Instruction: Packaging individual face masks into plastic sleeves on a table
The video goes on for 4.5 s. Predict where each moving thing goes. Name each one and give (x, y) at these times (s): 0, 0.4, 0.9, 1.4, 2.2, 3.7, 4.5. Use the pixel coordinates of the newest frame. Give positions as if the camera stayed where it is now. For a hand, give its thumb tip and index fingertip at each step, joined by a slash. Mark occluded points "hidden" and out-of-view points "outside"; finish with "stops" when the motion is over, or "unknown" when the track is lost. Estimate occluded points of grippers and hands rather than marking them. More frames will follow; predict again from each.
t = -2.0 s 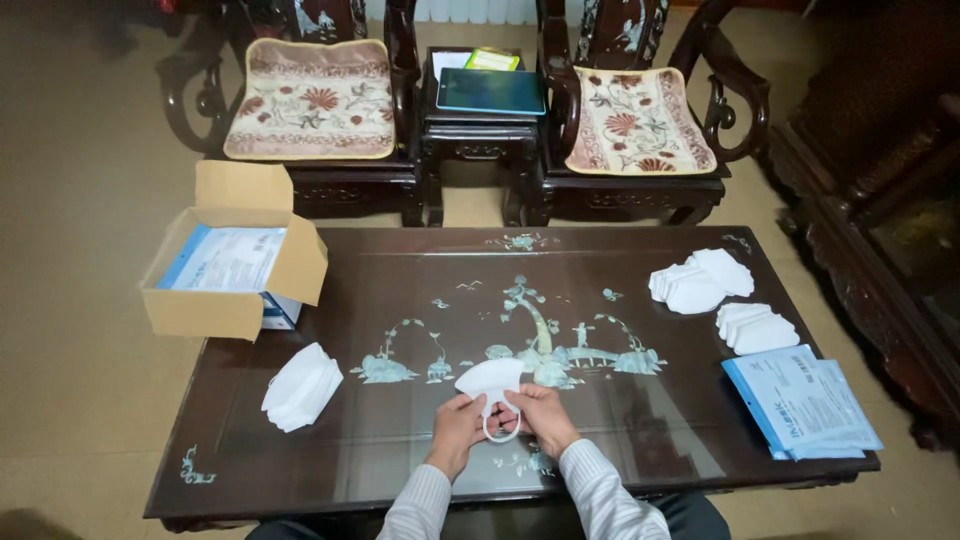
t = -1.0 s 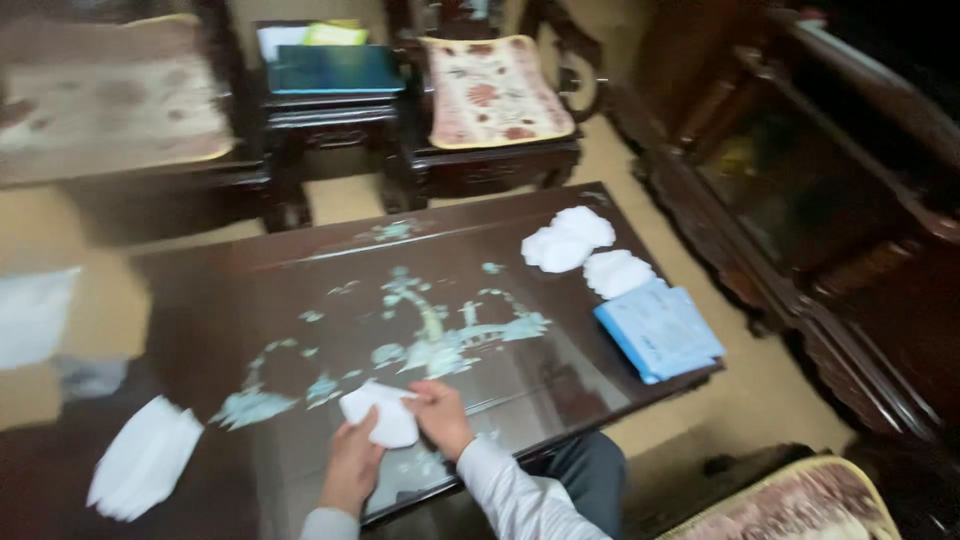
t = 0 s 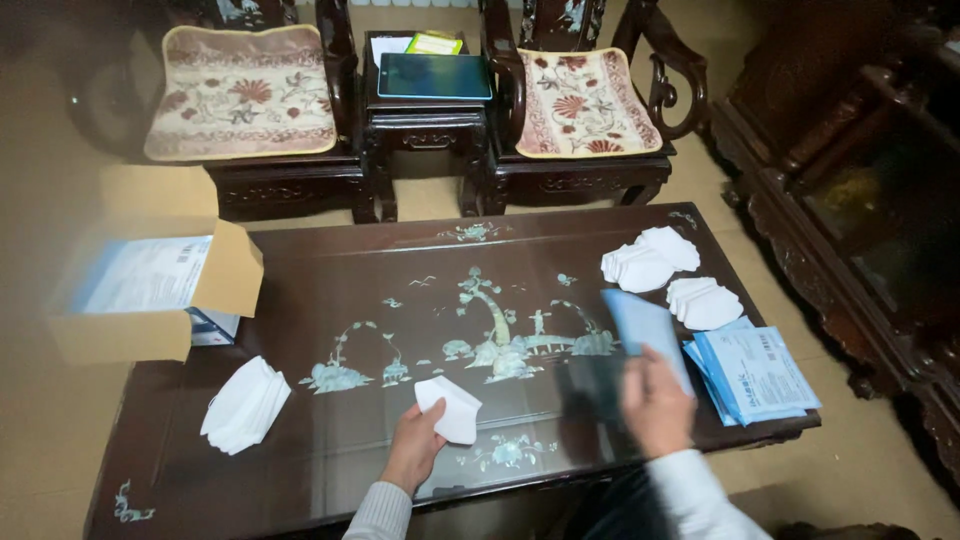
white folded face mask: (449, 408) (449, 407) (457, 413) (458, 416) (465, 392) hidden hidden
blue and white plastic sleeve: (648, 337) (544, 358) (538, 361) (502, 382) (490, 397) (532, 384) (587, 369)
left hand: (443, 401)/(446, 396) (440, 401)/(443, 394) (447, 401)/(453, 398) (459, 408)/(466, 411) (482, 401)/(482, 399) (403, 411)/(401, 405) (232, 420)/(197, 413)
right hand: (634, 369)/(637, 356) (508, 379)/(522, 366) (509, 385)/(514, 389) (477, 416)/(485, 419) (486, 402)/(491, 367) (512, 394)/(516, 365) (570, 372)/(574, 349)

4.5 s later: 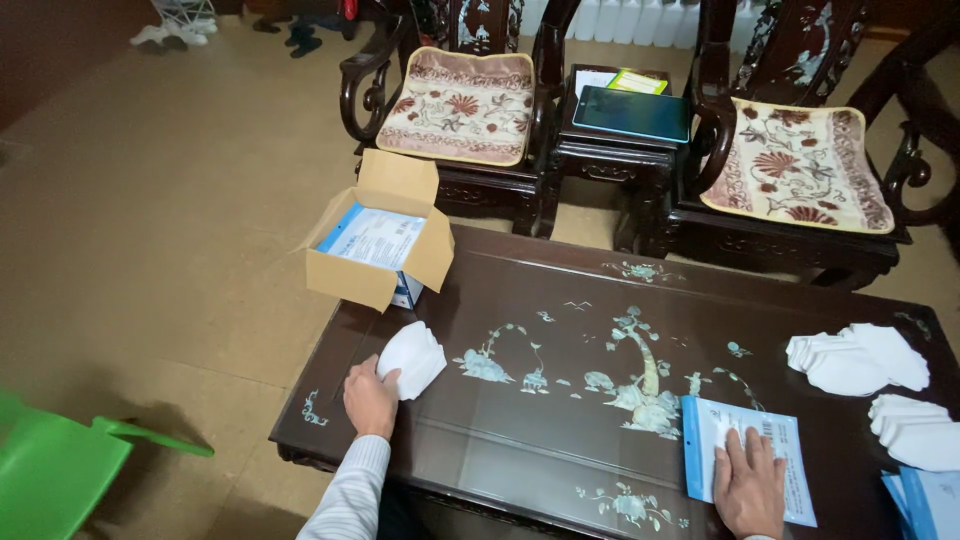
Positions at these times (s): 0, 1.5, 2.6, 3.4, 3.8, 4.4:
blue and white plastic sleeve: (746, 457) (743, 458) (749, 459) (646, 438) (622, 446) (620, 447)
white folded face mask: (408, 360) (581, 408) (578, 439) (592, 456) (587, 446) (597, 432)
left hand: (396, 373)/(373, 358) (573, 431)/(575, 426) (577, 426)/(577, 423) (589, 444)/(590, 453) (573, 415)/(569, 440) (609, 440)/(607, 434)
right hand: (720, 453)/(729, 430) (589, 432)/(586, 432) (687, 451)/(713, 443) (626, 452)/(626, 453) (598, 458)/(603, 444) (619, 452)/(636, 417)

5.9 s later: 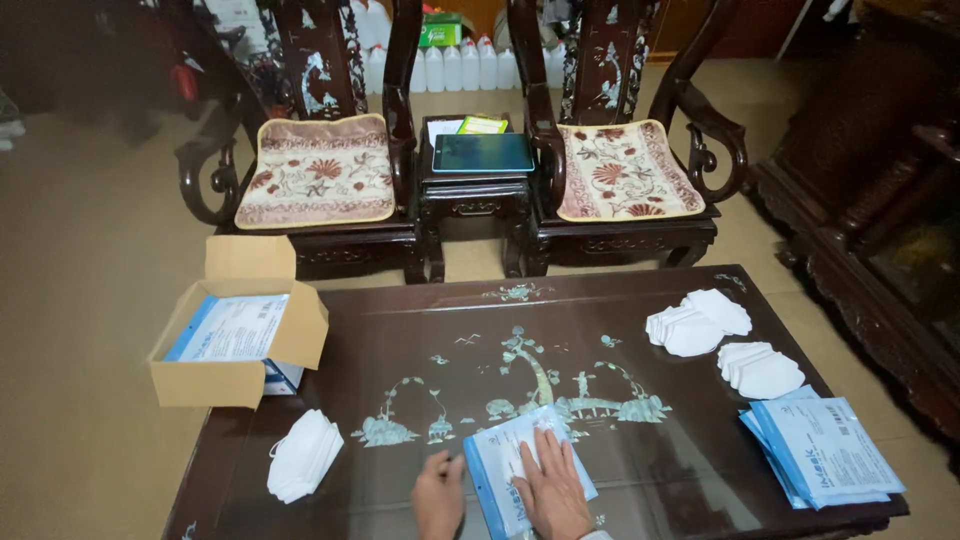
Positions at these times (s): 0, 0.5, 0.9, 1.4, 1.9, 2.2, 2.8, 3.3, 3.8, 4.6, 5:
blue and white plastic sleeve: (526, 467) (607, 445) (636, 438) stops
white folded face mask: hidden hidden (305, 447) (311, 449) (316, 447) (316, 449) (387, 434) (487, 434) (485, 443) (485, 464) (489, 465)
left hand: (458, 459)/(450, 455) (451, 466)/(449, 458) (334, 448)/(327, 443) (304, 470)/(277, 450) (308, 464)/(282, 449) (309, 467)/(280, 450) (366, 450)/(356, 445) (488, 462)/(487, 454) stops
right hand: (512, 479)/(520, 443) (592, 455)/(595, 424) (626, 440)/(632, 415) (625, 442)/(631, 414) (623, 438)/(631, 415) (617, 444)/(631, 416) (595, 433)/(613, 408) (497, 456)/(499, 458) (501, 461)/(498, 465) (520, 450)/(526, 444) (590, 446)/(613, 431)

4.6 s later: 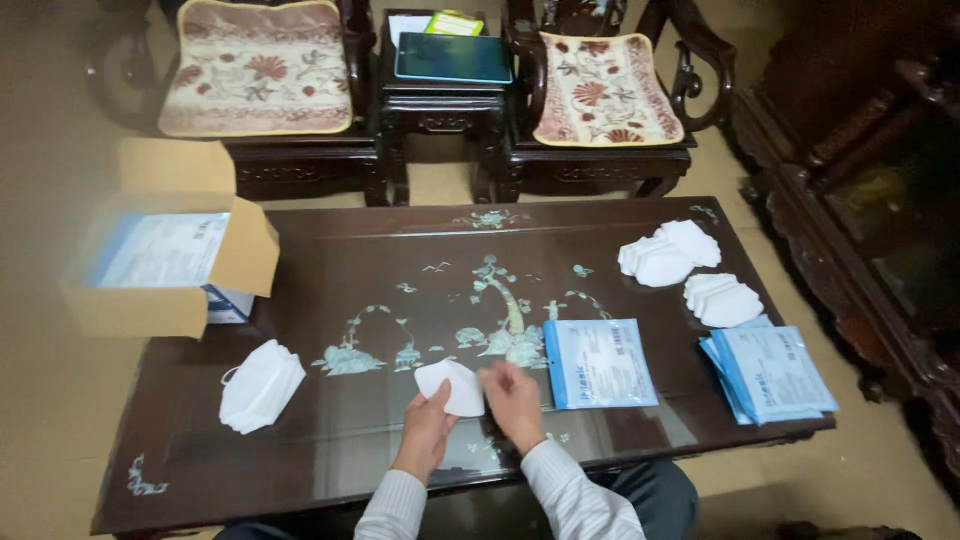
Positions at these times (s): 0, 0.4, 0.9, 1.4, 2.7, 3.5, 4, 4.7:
blue and white plastic sleeve: (600, 363) (602, 363) (540, 368) (500, 390) (502, 390) (502, 390) (573, 366) (606, 361)
white folded face mask: (451, 387) (456, 388) (488, 401) (464, 402) (478, 383) hidden hidden hidden
left hand: (448, 382)/(450, 377) (452, 383)/(453, 378) (481, 395)/(487, 391) (451, 384)/(463, 391) (481, 390)/(486, 391) (424, 382)/(415, 377) (421, 388)/(419, 384) (254, 397)/(234, 382)
right hand: (486, 373)/(492, 367) (556, 369)/(579, 355) (524, 387)/(527, 382) (483, 400)/(490, 384) (495, 395)/(499, 360) (485, 397)/(493, 362) (561, 374)/(564, 347) (597, 360)/(604, 341)

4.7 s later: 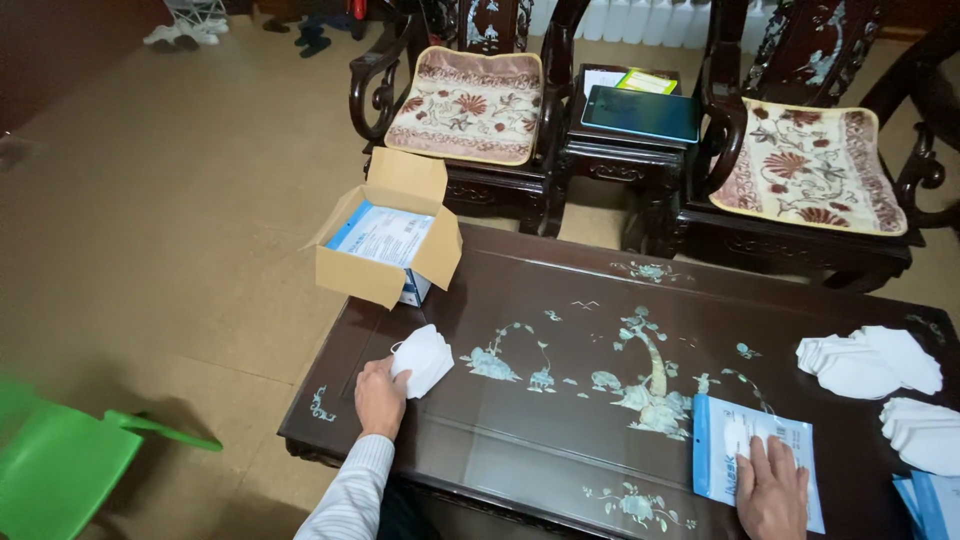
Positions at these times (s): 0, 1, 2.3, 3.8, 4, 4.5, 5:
blue and white plastic sleeve: (756, 461) (756, 461) (756, 461) (755, 461) (756, 461) (676, 438) (627, 445)
white folded face mask: (420, 360) (516, 375) (587, 410) (578, 431) (581, 430) (614, 454) (582, 435)
left hand: (405, 375)/(393, 357) (489, 382)/(486, 375) (576, 430)/(579, 422) (574, 425)/(575, 419) (574, 423)/(578, 420) (605, 440)/(611, 444) (583, 426)/(590, 434)
right hand: (741, 458)/(753, 440) (719, 440)/(734, 423) (597, 434)/(588, 428) (707, 440)/(736, 434) (702, 451)/(726, 450) (654, 451)/(657, 450) (600, 449)/(606, 444)

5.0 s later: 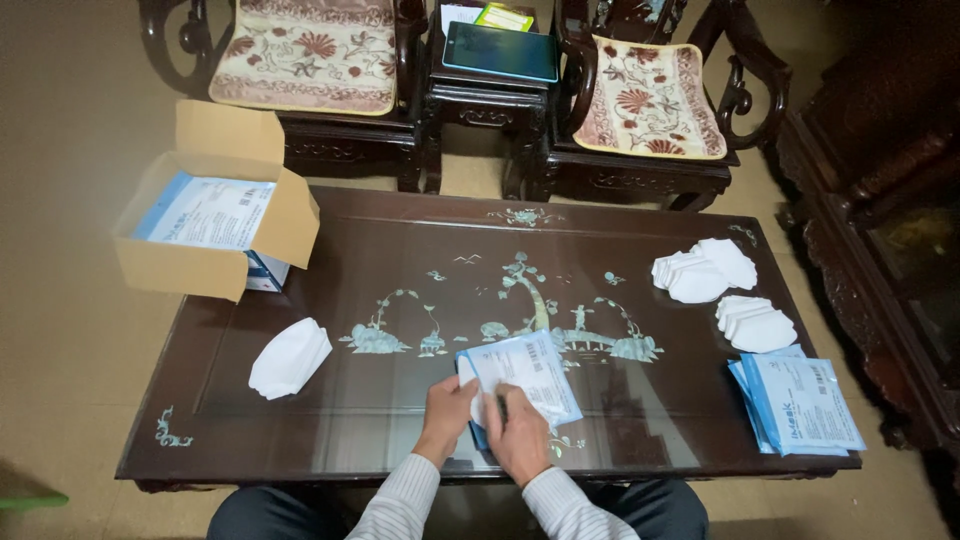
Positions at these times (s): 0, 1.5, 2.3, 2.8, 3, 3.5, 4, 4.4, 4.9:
blue and white plastic sleeve: (519, 387) (522, 386) (522, 385) (519, 389) (548, 376) (606, 373) stops
white folded face mask: (477, 388) (498, 374) (497, 372) hidden hidden hidden hidden hidden hidden
white folded face mask: hidden hidden hidden hidden hidden (288, 358) (291, 352) (290, 351) (478, 378)
left hand: (477, 379)/(485, 385) (498, 385)/(494, 398) (496, 386)/(488, 403) (435, 375)/(429, 364) (433, 375)/(433, 367) (345, 353)/(342, 345) (283, 369)/(257, 356) (280, 365)/(254, 352) (458, 378)/(455, 381)
right hand: (495, 398)/(501, 390) (513, 392)/(522, 356) (510, 396)/(515, 361) (500, 398)/(509, 362) (528, 383)/(540, 354) (593, 375)/(603, 349) (592, 375)/(603, 350) (590, 377)/(603, 351) (520, 360)/(504, 361)

